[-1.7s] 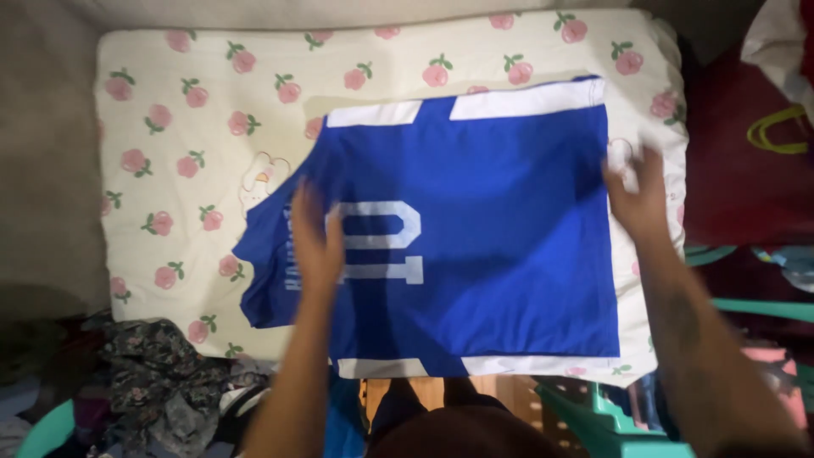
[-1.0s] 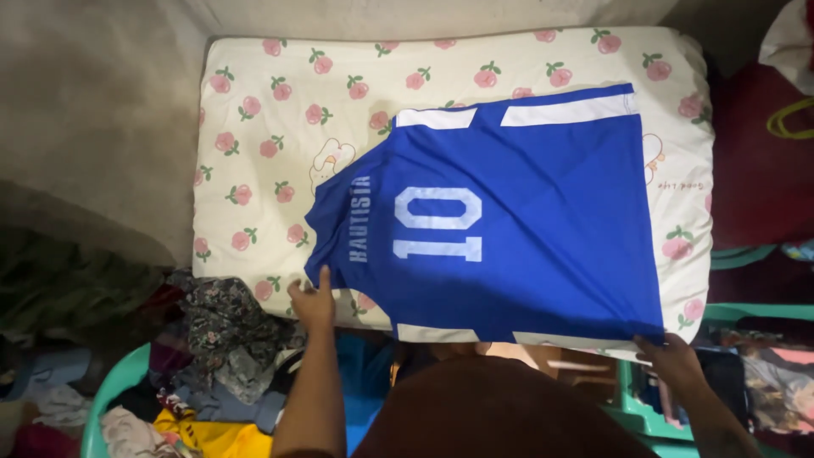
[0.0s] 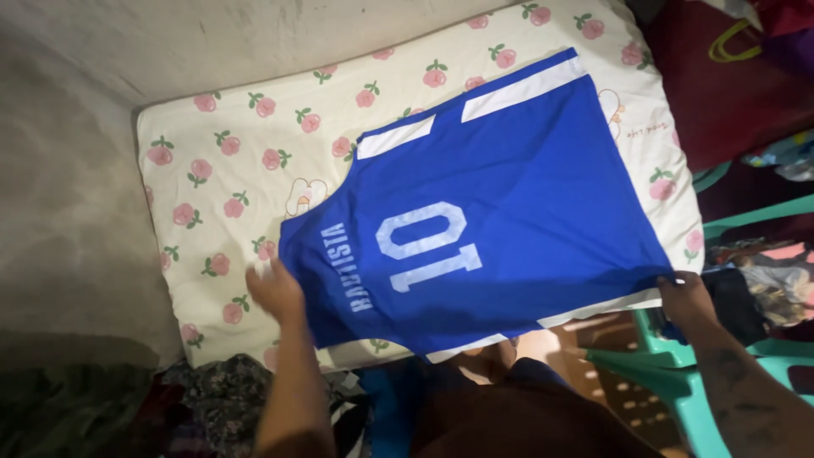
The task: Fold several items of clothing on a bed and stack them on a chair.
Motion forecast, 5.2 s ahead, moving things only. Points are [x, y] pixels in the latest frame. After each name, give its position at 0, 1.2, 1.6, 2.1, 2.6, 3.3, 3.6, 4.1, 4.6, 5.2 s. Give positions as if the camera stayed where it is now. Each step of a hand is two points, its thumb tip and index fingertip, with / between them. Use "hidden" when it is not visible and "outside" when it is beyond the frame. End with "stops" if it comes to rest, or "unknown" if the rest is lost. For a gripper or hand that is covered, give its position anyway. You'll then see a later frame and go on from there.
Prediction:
blue number 10 basketball jersey: [473, 223] [470, 237] [481, 263] [487, 251] [490, 244] [496, 249] [493, 239] [488, 227] [481, 261] [492, 278]
left hand: [273, 255]/[249, 268] [403, 380]/[399, 372] [399, 399]/[393, 390] [362, 341]/[329, 316] [316, 365]/[318, 349] [424, 278]/[413, 259] [421, 254]/[416, 250] [397, 174]/[403, 156] [416, 309]/[420, 297] [308, 271]/[302, 287]
right hand: [659, 276]/[666, 279] [668, 324]/[669, 311] [691, 329]/[686, 330] [635, 240]/[650, 230] [633, 230]/[667, 213] [651, 228]/[644, 204] [650, 212]/[647, 193] [608, 128]/[589, 115] [665, 250]/[658, 247] [640, 277]/[645, 276]

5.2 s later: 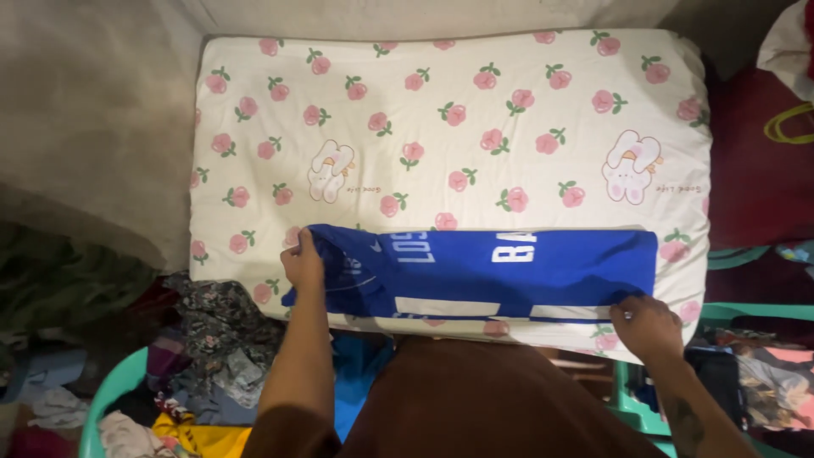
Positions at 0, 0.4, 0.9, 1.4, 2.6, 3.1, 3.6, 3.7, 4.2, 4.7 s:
blue number 10 basketball jersey: [476, 274] [468, 278] [453, 266] [462, 260] [474, 265] [465, 267] [490, 257] [481, 256] [477, 246] [541, 235]
left hand: [310, 229]/[301, 243] [294, 258]/[287, 261] [354, 242]/[332, 234] [559, 269]/[538, 235] [523, 266]/[515, 256] [497, 275]/[486, 241] [554, 264]/[528, 239] [529, 265]/[503, 241] [431, 225]/[414, 201] [487, 271]/[476, 268]
right hand: [615, 307]/[620, 308] [618, 313]/[624, 313] [614, 263]/[631, 265] [572, 251]/[568, 252] [570, 248]/[543, 249] [530, 274]/[536, 269] [558, 253]/[533, 255] [546, 250]/[513, 260] [500, 279]/[529, 265] [574, 223]/[588, 218]

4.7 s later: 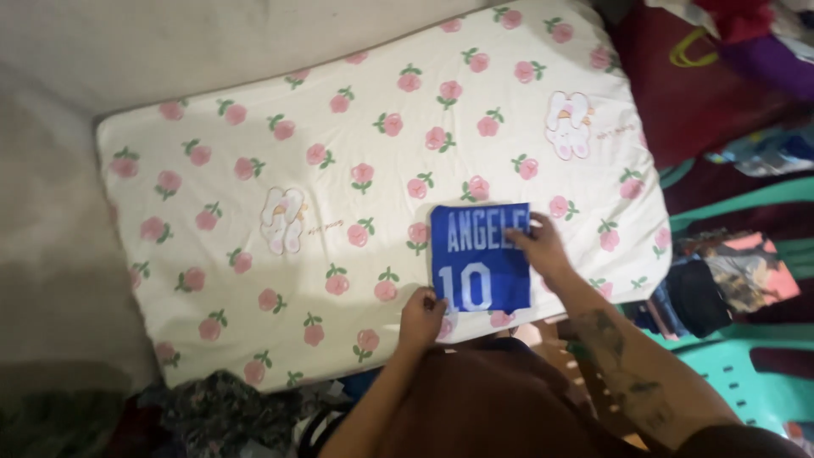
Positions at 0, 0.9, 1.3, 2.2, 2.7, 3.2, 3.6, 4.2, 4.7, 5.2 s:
blue number 10 basketball jersey: [481, 257] [614, 302] [773, 344] outside stops
left hand: [446, 300]/[435, 300] [624, 257]/[608, 262] outside/[796, 287] [611, 290]/[578, 263] outside outside outside outside outside outside
right hand: [511, 230]/[524, 217] [690, 311]/[663, 313] outside [659, 284]/[679, 262] [465, 386]/[459, 377] outside outside outside outside outside

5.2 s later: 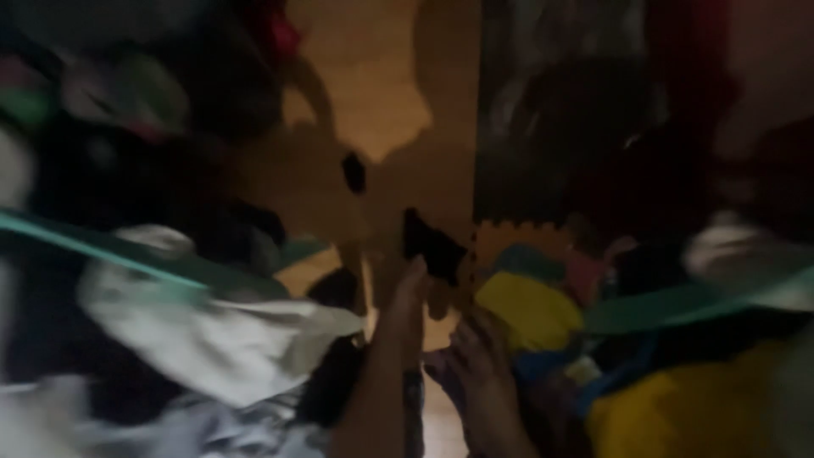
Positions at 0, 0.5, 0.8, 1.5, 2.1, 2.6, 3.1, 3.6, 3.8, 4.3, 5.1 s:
black top with thin straps: [434, 248] [557, 403] outside outside outside outside outside outside outside outside outside
left hand: [433, 260]/[430, 252] outside outside outside unknown
right hand: [475, 324]/[479, 323] outside outside outside outside outside unknown

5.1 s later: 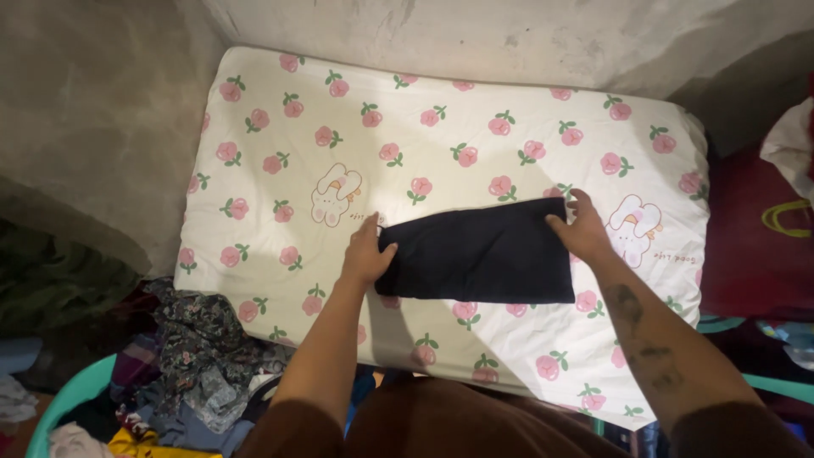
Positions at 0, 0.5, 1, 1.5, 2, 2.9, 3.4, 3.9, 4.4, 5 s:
black top with thin straps: [481, 254] [468, 260] [469, 263] [467, 270] [469, 267] [452, 261] [443, 262] [455, 277] [572, 344] outside
left hand: [392, 240]/[372, 212] [362, 274]/[357, 270] [328, 269]/[320, 259] [363, 280]/[356, 280] [333, 276]/[324, 276] [393, 256]/[376, 253] [414, 256]/[406, 255] [450, 259]/[443, 238] [570, 319]/[576, 300] outside
right hand: [553, 217]/[571, 194] [538, 269]/[568, 251] [538, 279]/[567, 263] [536, 284]/[564, 269] [538, 285]/[567, 269] [492, 262]/[505, 219] [449, 293]/[469, 257] [479, 291]/[481, 294] [613, 368]/[618, 352] outside

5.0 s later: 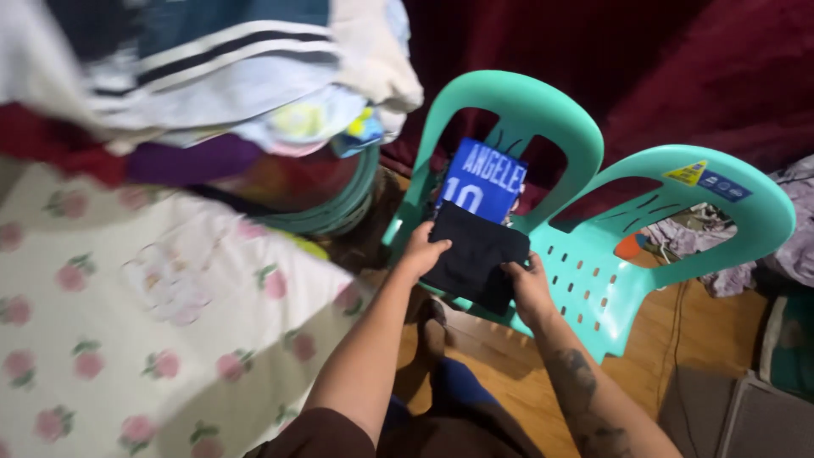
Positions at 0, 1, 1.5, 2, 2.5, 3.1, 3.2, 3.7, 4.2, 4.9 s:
black top with thin straps: [474, 257] [418, 250] [418, 250] [418, 250] [418, 250] [418, 250] [418, 250] [418, 250] [418, 250] hidden
left hand: [451, 244]/[440, 226] [317, 333]/[285, 316] outside outside outside outside outside outside outside outside
right hand: [504, 265]/[512, 250] [410, 266]/[413, 232] outside outside outside outside outside [217, 401]/[217, 376] [298, 395]/[262, 389] [202, 269]/[207, 255]

